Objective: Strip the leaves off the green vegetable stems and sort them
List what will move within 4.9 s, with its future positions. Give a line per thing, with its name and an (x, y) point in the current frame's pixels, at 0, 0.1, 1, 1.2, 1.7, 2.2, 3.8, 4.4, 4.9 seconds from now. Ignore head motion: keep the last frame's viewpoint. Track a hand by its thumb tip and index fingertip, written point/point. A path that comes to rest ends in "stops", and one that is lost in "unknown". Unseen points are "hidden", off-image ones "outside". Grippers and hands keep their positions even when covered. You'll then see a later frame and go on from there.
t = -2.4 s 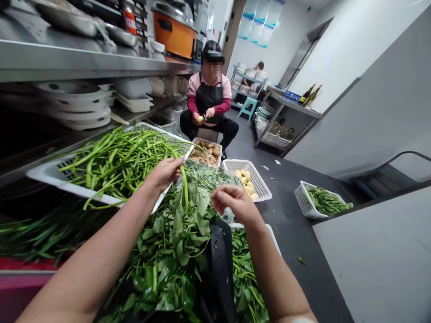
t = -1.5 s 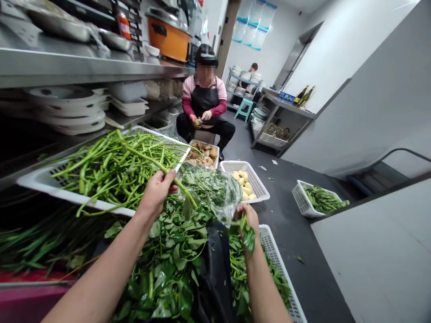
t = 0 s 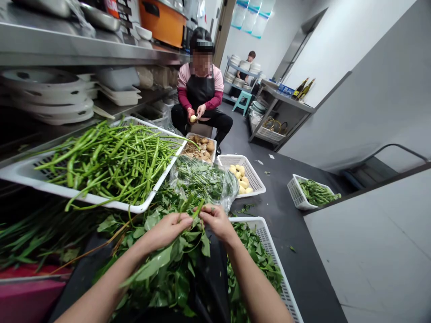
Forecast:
water spinach stalk: (183, 230) (174, 228) (177, 223) (194, 211) (198, 196) hidden hidden hidden hidden
bundle of water spinach: (201, 179) (201, 179) (201, 179) (201, 179) (201, 179) (201, 179) (209, 166) (201, 166) (197, 179)
clear plastic bag: (220, 185) (220, 185) (220, 185) (220, 185) (220, 185) (220, 185) (218, 168) (220, 175) (217, 181)
orange-brown bundle tie: hidden hidden hidden hidden hidden hidden hidden (202, 172) (191, 186)
left hand: (195, 219)/(186, 231) (190, 215)/(180, 228) (188, 226)/(174, 242) (170, 244)/(165, 252) (194, 213)/(187, 226) (124, 167)/(107, 152) (187, 160)/(182, 150) (190, 151)/(188, 153) (189, 191)/(187, 181)
right hand: (200, 210)/(197, 211) (205, 204)/(202, 204) (188, 191)/(187, 193) (211, 169)/(211, 175) (210, 160)/(212, 167) unknown

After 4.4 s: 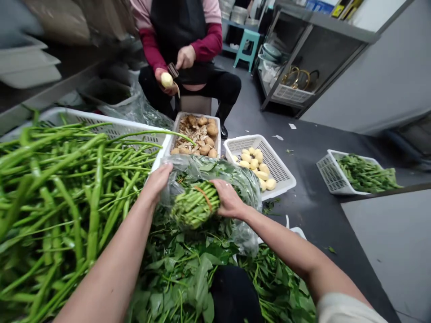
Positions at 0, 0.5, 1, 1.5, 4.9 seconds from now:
bundle of water spinach: (201, 199) (192, 239) (201, 241) (209, 219) (209, 219)
orange-brown bundle tie: (205, 196) (186, 247) (183, 273) (175, 305) hidden
left hand: (174, 164)/(174, 163) (179, 292)/(175, 239) outside/(180, 271) (183, 289)/(171, 293) unknown
right hand: (212, 208)/(207, 183) (210, 247)/(199, 215) (188, 317)/(198, 272) (190, 309)/(183, 314) outside

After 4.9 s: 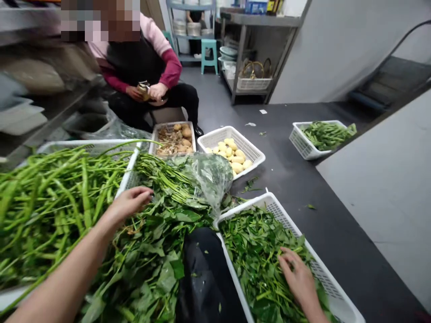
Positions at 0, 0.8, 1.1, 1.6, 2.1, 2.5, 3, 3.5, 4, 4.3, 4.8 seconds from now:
bundle of water spinach: (172, 187) (164, 189) (113, 208) (94, 308) hidden hidden hidden hidden hidden hidden hidden
water spinach stalk: hidden hidden hidden hidden (92, 259) (64, 292) (72, 278) (31, 311) (55, 294) (96, 292) (115, 298)
right hand: (277, 257)/(276, 264) (192, 226)/(192, 206) (149, 237)/(149, 222) (150, 241)/(150, 251) (129, 260)/(130, 277) outside (130, 311)/outside (173, 251)/(183, 251) outside outside outside

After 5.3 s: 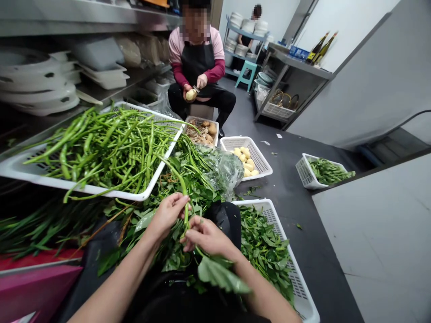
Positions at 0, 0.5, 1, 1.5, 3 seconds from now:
water spinach stalk: (185, 199) (185, 201) (191, 210) (187, 207) hidden
left hand: (193, 196)/(189, 205) (188, 200)/(187, 209) (193, 211)/(185, 224) (177, 218)/(174, 225) (146, 154)/(150, 151)
right hand: (186, 230)/(190, 232) (184, 230)/(186, 240) (189, 219)/(190, 209) (171, 212)/(179, 226) (191, 188)/(195, 190)

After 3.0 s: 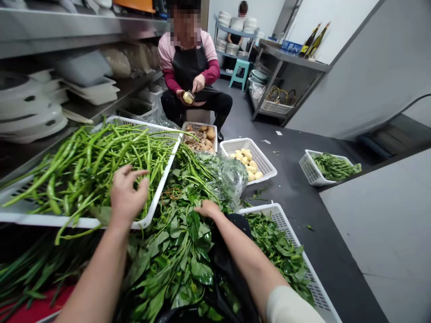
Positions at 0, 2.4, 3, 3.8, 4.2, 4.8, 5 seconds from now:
water spinach stalk: hidden (188, 184) (198, 178) (176, 170) (168, 178) (196, 202) (204, 204)
left hand: (144, 180)/(148, 175) (187, 167)/(185, 169) (191, 156)/(190, 160) (178, 169)/(175, 167) (177, 181)/(170, 180) (197, 194)/(191, 197) (210, 209)/(202, 210)
right hand: (196, 206)/(200, 207) (245, 223)/(241, 219) (220, 243)/(227, 240) (227, 227)/(228, 239) (202, 233)/(211, 234) (295, 252)/(295, 262) (261, 243)/(256, 241)

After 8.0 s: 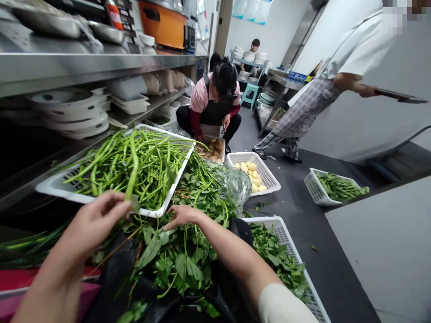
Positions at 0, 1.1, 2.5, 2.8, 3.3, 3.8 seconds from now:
water spinach stalk: hidden (211, 215) (203, 216) (202, 213) (205, 201) (199, 214)
right hand: (169, 206)/(175, 206) (211, 243)/(215, 243) (202, 229)/(207, 240) (229, 250)/(241, 261) (261, 245)/(256, 245) (206, 245)/(205, 248)

